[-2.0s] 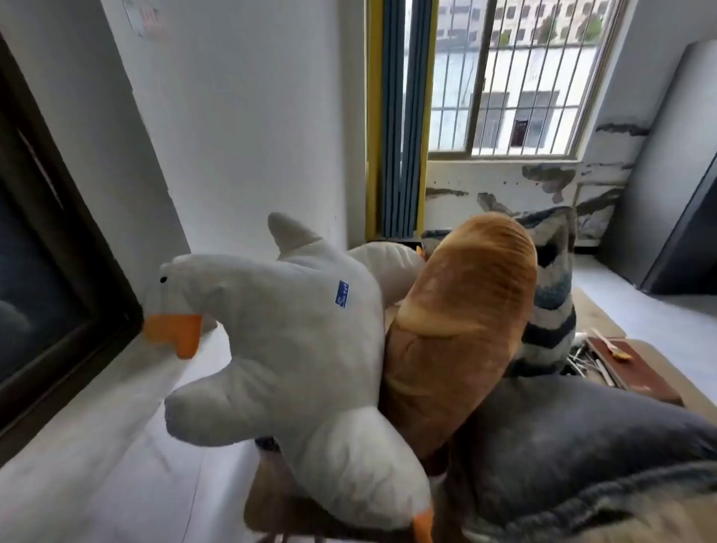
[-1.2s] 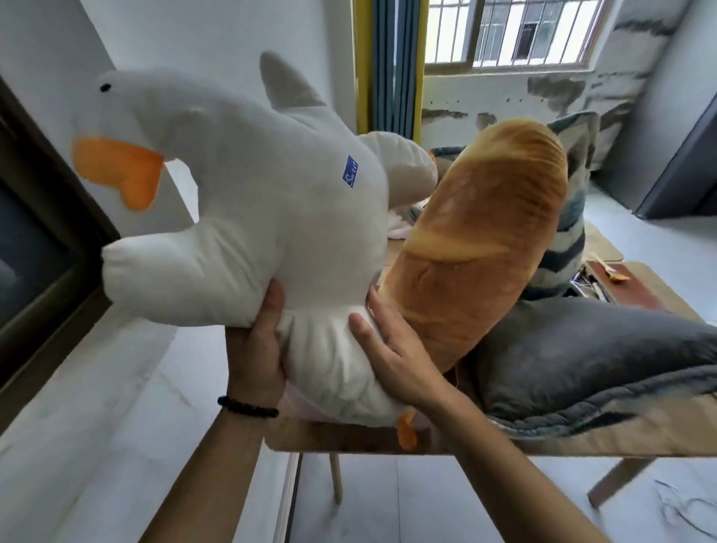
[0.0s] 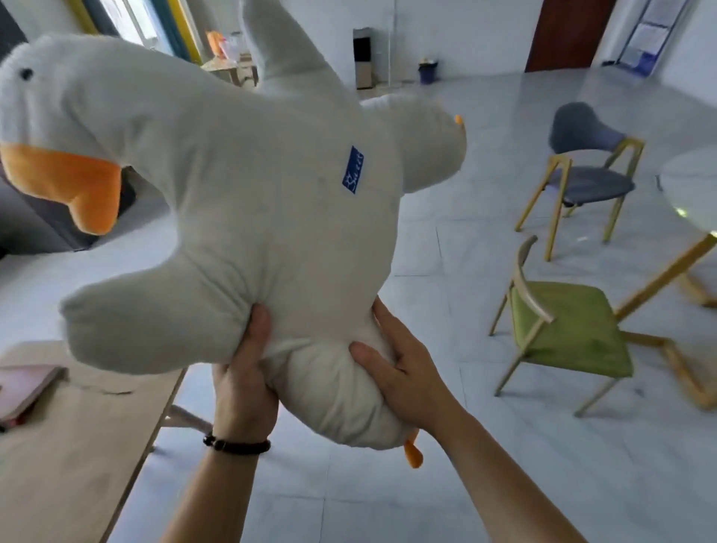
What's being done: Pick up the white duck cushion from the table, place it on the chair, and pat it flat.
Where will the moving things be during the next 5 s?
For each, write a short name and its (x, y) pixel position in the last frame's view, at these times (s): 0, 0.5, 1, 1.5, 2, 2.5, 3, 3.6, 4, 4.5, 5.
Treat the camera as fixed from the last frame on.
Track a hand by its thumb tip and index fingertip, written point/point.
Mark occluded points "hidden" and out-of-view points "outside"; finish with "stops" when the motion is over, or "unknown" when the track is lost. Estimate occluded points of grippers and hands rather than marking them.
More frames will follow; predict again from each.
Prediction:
white duck plush cushion: (286, 218) (388, 104) (520, 67) (574, 44) (629, 73) (592, 134) (579, 143) (583, 140) (590, 131) stops
left hand: (270, 308)/(258, 282) (373, 146)/(366, 145) (498, 93)/(497, 95) (551, 69)/(551, 72) (599, 79)/(598, 79) (579, 131)/(572, 127) (560, 144)/(560, 138) (586, 145)/(593, 142) (585, 135)/(586, 132) (580, 141)/(586, 136) (564, 149)/(572, 146)
right hand: (356, 339)/(372, 289) (415, 171)/(427, 152) (516, 125)/(533, 111) (585, 70)/(585, 78) (626, 98)/(633, 104) (590, 154)/(588, 162) (576, 165)/(574, 171) (562, 171)/(571, 172) (591, 151)/(599, 155) (588, 149)/(602, 154) (570, 159)/(581, 163)

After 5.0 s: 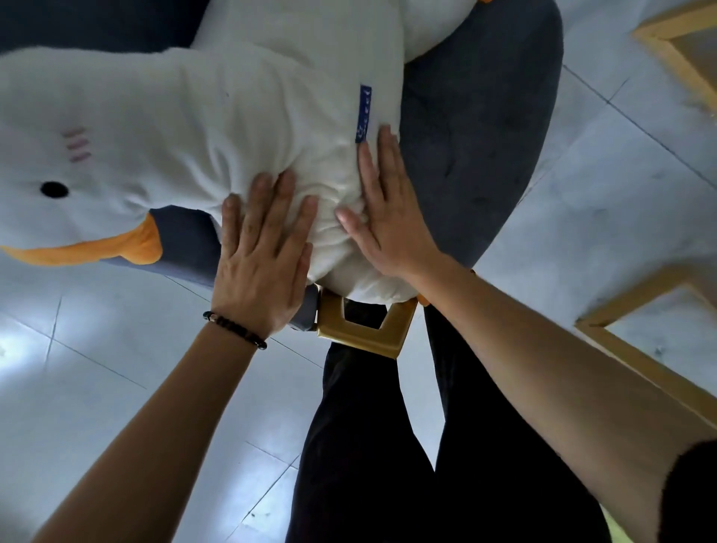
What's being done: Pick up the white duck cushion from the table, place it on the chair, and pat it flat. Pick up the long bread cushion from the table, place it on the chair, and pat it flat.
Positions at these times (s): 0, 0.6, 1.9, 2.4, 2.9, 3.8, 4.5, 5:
left hand: (300, 235)/(300, 187) (284, 124)/(258, 42) (222, 114)/(177, 14) (304, 280)/(294, 230) outside unknown
right hand: (344, 208)/(373, 150) (368, 282)/(361, 238) (292, 230)/(328, 139) (363, 292)/(379, 230) (676, 440)/outside outside outside outside

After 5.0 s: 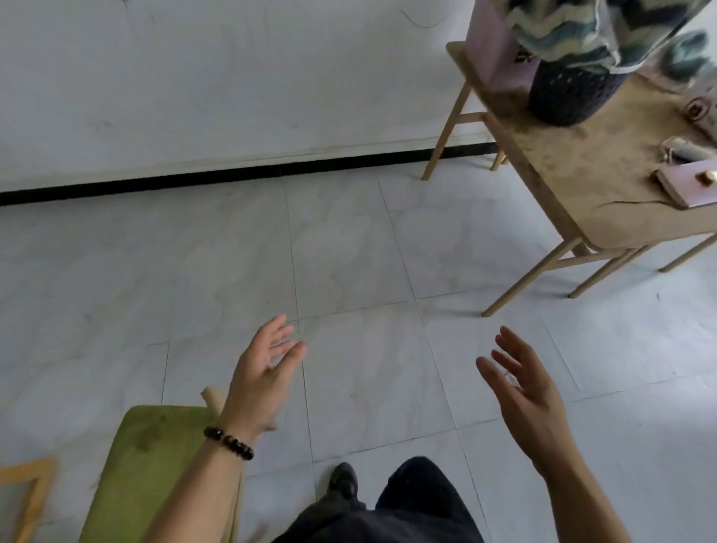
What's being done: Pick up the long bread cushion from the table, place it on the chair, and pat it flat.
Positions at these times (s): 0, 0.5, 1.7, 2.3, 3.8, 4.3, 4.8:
left hand: (306, 342)/(290, 314) (381, 114)/(380, 106) outside outside/(486, 7) outside (166, 11)/(194, 36) outside
right hand: (482, 363)/(497, 328) (483, 145)/(487, 135) outside outside outside outside outside

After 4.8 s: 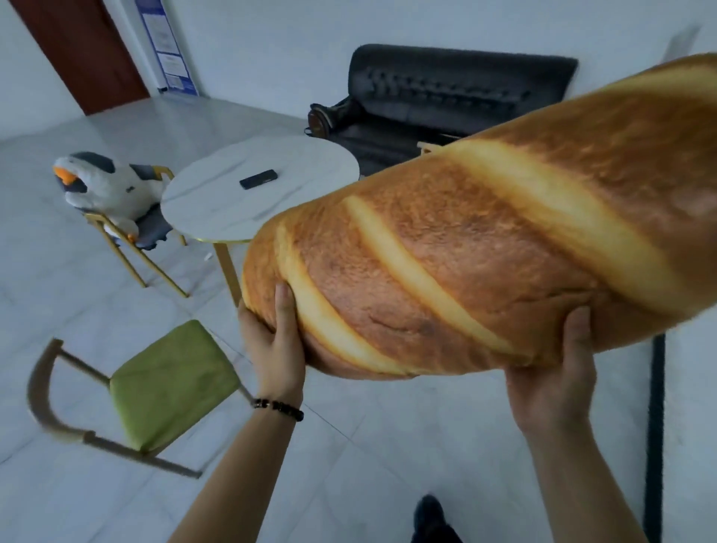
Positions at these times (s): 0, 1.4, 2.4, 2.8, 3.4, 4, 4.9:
long bread-shaped cushion: (482, 246) (418, 116) (413, 179) stops
left hand: (284, 284)/(261, 280) (401, 121)/(409, 128) (403, 178)/(399, 190) (406, 183)/(394, 191) (404, 182)/(395, 185) (385, 170)/(379, 172) (404, 187)/(397, 188)
right hand: (569, 294)/(558, 260) (430, 118)/(443, 118) (423, 178)/(435, 175) (423, 170)/(428, 166) (399, 164)/(397, 159) (392, 161)/(391, 160) (413, 175)/(417, 170)

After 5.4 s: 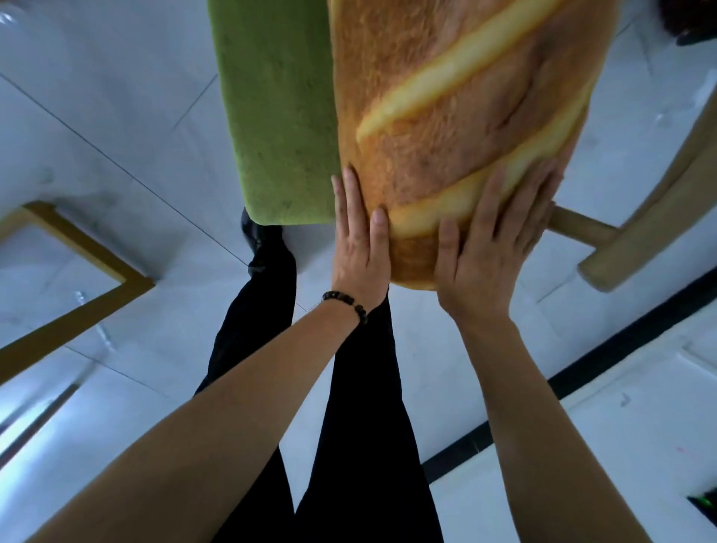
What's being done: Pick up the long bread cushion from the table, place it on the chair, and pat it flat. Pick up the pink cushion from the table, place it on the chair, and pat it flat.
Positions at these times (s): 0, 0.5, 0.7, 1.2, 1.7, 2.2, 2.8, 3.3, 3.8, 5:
left hand: (375, 209)/(348, 172) (395, 174)/(360, 95) unknown
right hand: (457, 209)/(511, 168) (520, 183)/(549, 122) unknown

